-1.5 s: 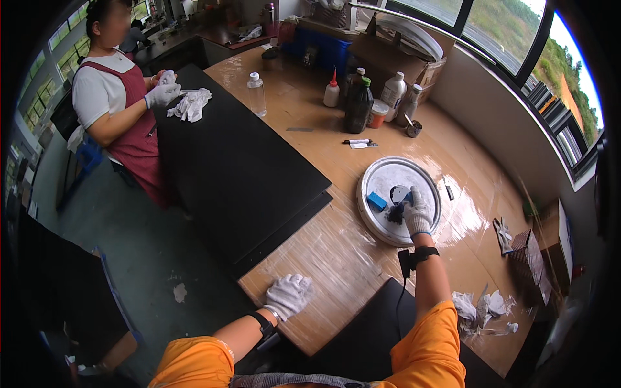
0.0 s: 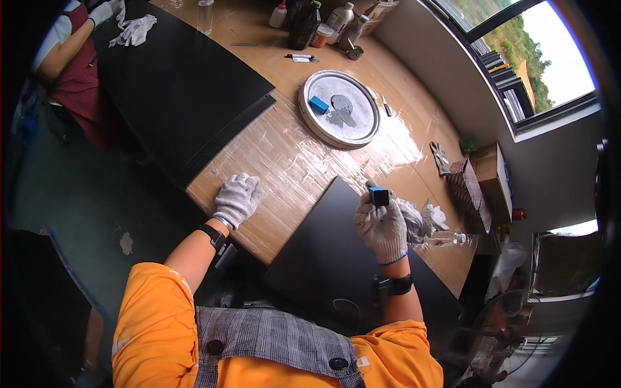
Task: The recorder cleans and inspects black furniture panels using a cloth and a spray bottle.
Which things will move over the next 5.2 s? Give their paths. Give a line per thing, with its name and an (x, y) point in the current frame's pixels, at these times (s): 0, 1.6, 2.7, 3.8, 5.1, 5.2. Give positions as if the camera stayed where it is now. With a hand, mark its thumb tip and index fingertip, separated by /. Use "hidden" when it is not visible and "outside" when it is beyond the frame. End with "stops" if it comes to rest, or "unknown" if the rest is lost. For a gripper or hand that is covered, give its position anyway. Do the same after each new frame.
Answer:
blue sponge block with blackened end: (378, 196) (249, 276) (245, 273) (316, 225) (326, 227) (327, 227)
left hand: (259, 189)/(253, 182) (288, 284)/(287, 293) (288, 283)/(287, 289) (282, 284)/(284, 277) (274, 282)/(279, 275) (274, 282)/(279, 276)
right hand: (389, 194)/(372, 183) (252, 274)/(231, 269) (250, 274)/(229, 265) (316, 236)/(318, 214) (337, 224)/(325, 214) (337, 225)/(326, 214)

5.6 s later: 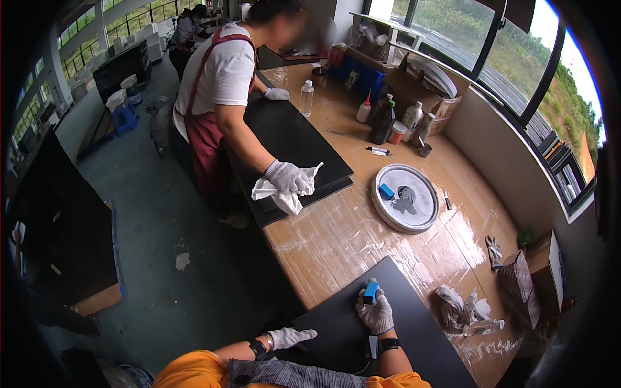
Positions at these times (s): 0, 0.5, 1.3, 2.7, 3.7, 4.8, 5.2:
blue sponge block with blackened end: (371, 292) (371, 292) (371, 292) (371, 290) (326, 290) (292, 305) (315, 294)
left hand: (308, 334)/(313, 335) (307, 335)/(311, 336) (309, 335)/(313, 336) (308, 334)/(314, 334) (319, 336)/(322, 333) (324, 337)/(318, 336) (325, 335)/(322, 332)
right hand: (380, 292)/(373, 281) (382, 292)/(374, 282) (381, 292)/(374, 282) (382, 291)/(374, 279) (327, 294)/(329, 275) (299, 313)/(287, 294) (318, 304)/(308, 285)

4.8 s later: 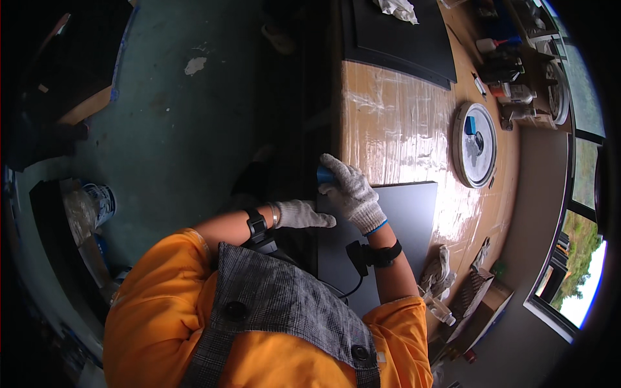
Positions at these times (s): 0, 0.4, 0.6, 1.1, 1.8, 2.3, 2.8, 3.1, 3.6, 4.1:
blue sponge block with blackened end: (326, 175) (357, 176) (345, 178) (333, 181) (411, 177) (428, 176) (442, 187) (430, 202) (427, 206) (430, 211)
left hand: (332, 226)/(317, 216) (331, 223)/(324, 214) (332, 224)/(323, 214) (331, 225)/(323, 213) (321, 224)/(323, 223) (308, 223)/(309, 221) (307, 215)/(306, 214) (307, 176)/(309, 187) (306, 185)/(310, 191) (308, 217)/(309, 219)
right hand: (328, 189)/(328, 158) (353, 189)/(357, 161) (348, 192)/(351, 163) (336, 195)/(339, 165) (403, 185)/(411, 164) (423, 186)/(432, 167) (446, 191)/(453, 184) (435, 205)/(435, 201) (429, 213)/(428, 209) (435, 216)/(432, 211)

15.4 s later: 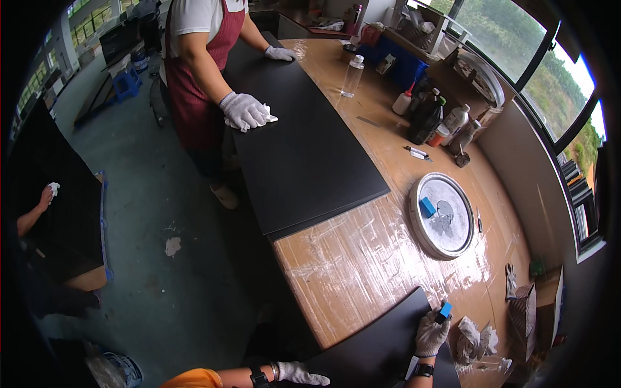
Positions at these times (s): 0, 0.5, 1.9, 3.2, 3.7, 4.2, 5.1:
blue sponge block with blackened end: (443, 312) (443, 313) (446, 318) (441, 304) (326, 334) (297, 351) (399, 296)
left hand: (303, 377)/(319, 382) (319, 376)/(322, 378) (315, 369)/(316, 369) (327, 381)/(330, 375) (331, 384)/(326, 376) (331, 379)/(331, 368) (321, 385)/(330, 374)
right hand: (450, 317)/(445, 302) (450, 317)/(444, 302) (451, 325)/(447, 306) (450, 306)/(440, 294) (327, 345)/(328, 314) (313, 360)/(289, 338) (404, 303)/(398, 282)

